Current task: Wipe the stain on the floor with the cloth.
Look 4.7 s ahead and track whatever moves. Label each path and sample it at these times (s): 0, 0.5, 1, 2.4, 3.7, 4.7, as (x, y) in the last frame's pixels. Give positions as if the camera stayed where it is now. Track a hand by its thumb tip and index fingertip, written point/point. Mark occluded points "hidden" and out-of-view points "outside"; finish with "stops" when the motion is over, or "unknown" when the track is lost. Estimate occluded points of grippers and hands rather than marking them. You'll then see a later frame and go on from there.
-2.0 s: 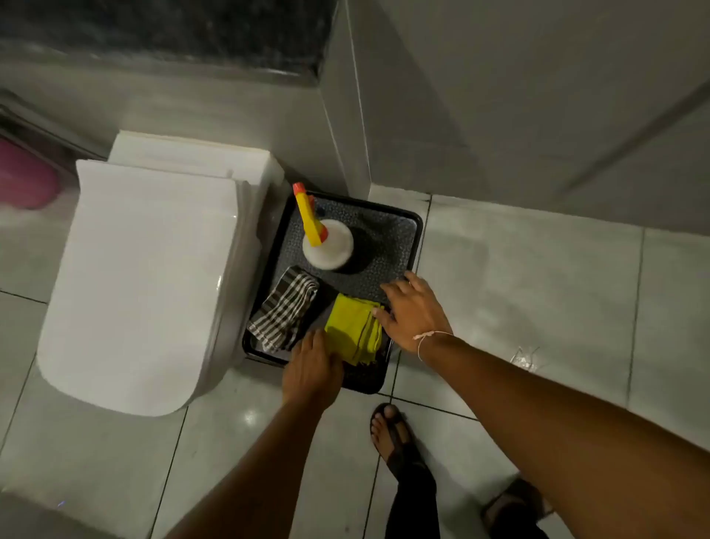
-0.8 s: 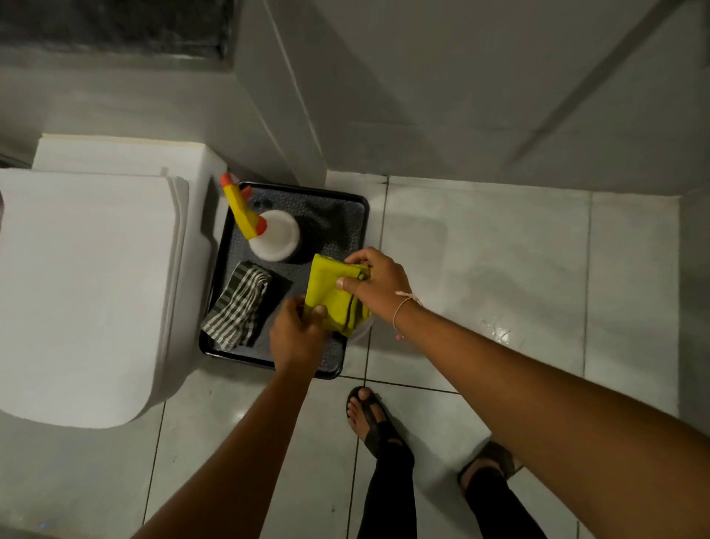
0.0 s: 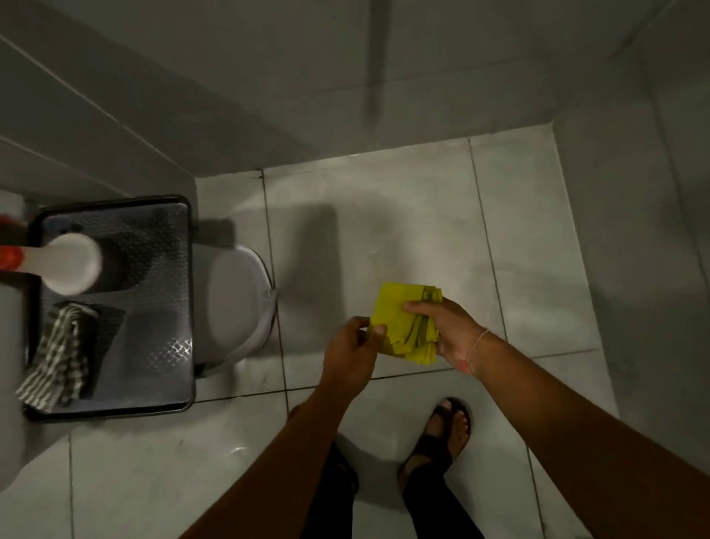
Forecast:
folded yellow cloth: (406, 322) (436, 324) (448, 295) (423, 301) (397, 230) (381, 236)
left hand: (381, 324)/(378, 323) (351, 330)/(335, 286) (352, 325)/(333, 271) (347, 328)/(333, 269) stops
right hand: (400, 307)/(399, 301) (436, 315)/(442, 309) (452, 300)/(456, 284) (412, 316)/(410, 289) (390, 250)/(381, 224) (371, 257)/(362, 232)

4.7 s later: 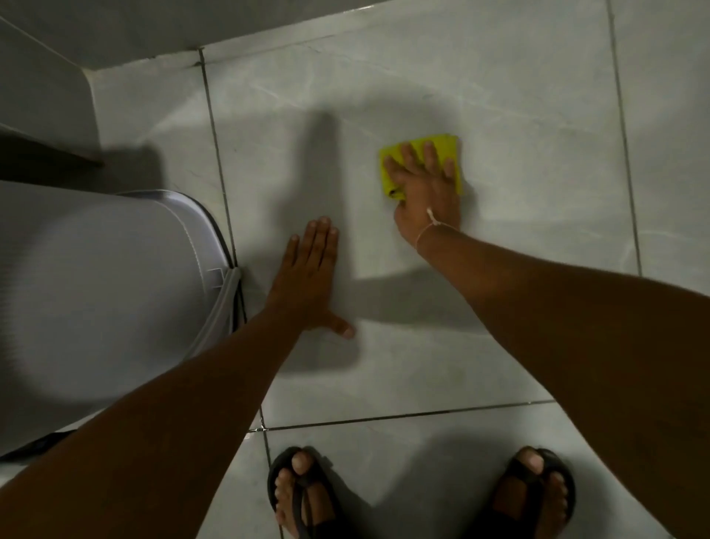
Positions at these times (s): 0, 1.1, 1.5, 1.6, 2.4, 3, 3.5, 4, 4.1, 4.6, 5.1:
folded yellow cloth: (420, 167) (433, 305) (444, 349) (459, 311) (488, 379) (553, 338) (533, 335) (578, 330) (628, 337) (598, 330) (567, 253)
right hand: (403, 208)/(386, 160) (453, 335)/(405, 318) (471, 380)/(421, 367) (471, 348)/(428, 319) (508, 408)/(461, 392) (536, 377)/(527, 317) (524, 377)/(507, 318) (579, 376)/(557, 320) (610, 376)/(606, 320) (558, 341)/(590, 306) (516, 272)/(554, 226)

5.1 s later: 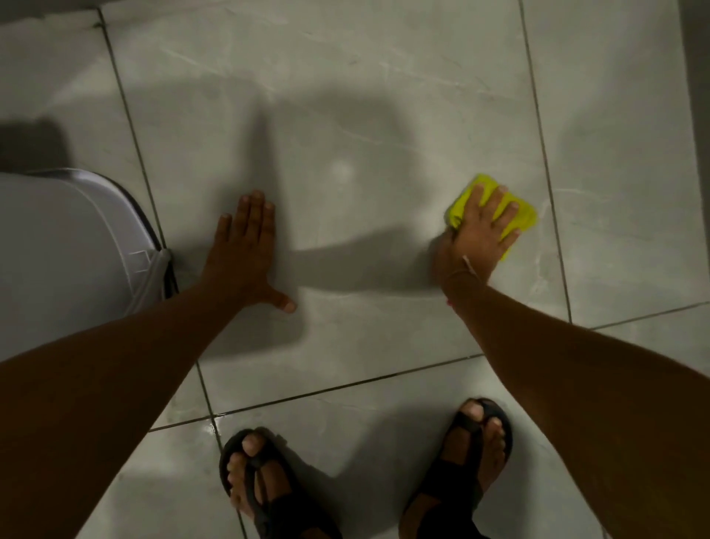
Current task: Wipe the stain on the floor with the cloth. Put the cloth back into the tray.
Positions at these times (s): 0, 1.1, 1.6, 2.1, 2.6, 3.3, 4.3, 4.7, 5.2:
folded yellow cloth: (491, 213) (501, 220) (464, 171) (389, 145) (372, 193) (384, 318) (366, 300) (83, 318) outside
left hand: (299, 310)/(266, 204) (299, 308)/(264, 206) (298, 312)/(264, 206) (296, 310)/(264, 202) (298, 312)/(265, 203) (299, 311)/(266, 204) (316, 312)/(319, 286) outside/(13, 380) outside
right hand: (448, 235)/(479, 189) (494, 259)/(479, 206) (429, 200)/(448, 149) (366, 180)/(356, 132) (361, 226)/(342, 189) (394, 333)/(365, 328) (366, 285)/(361, 259) (76, 255)/(107, 218) unknown

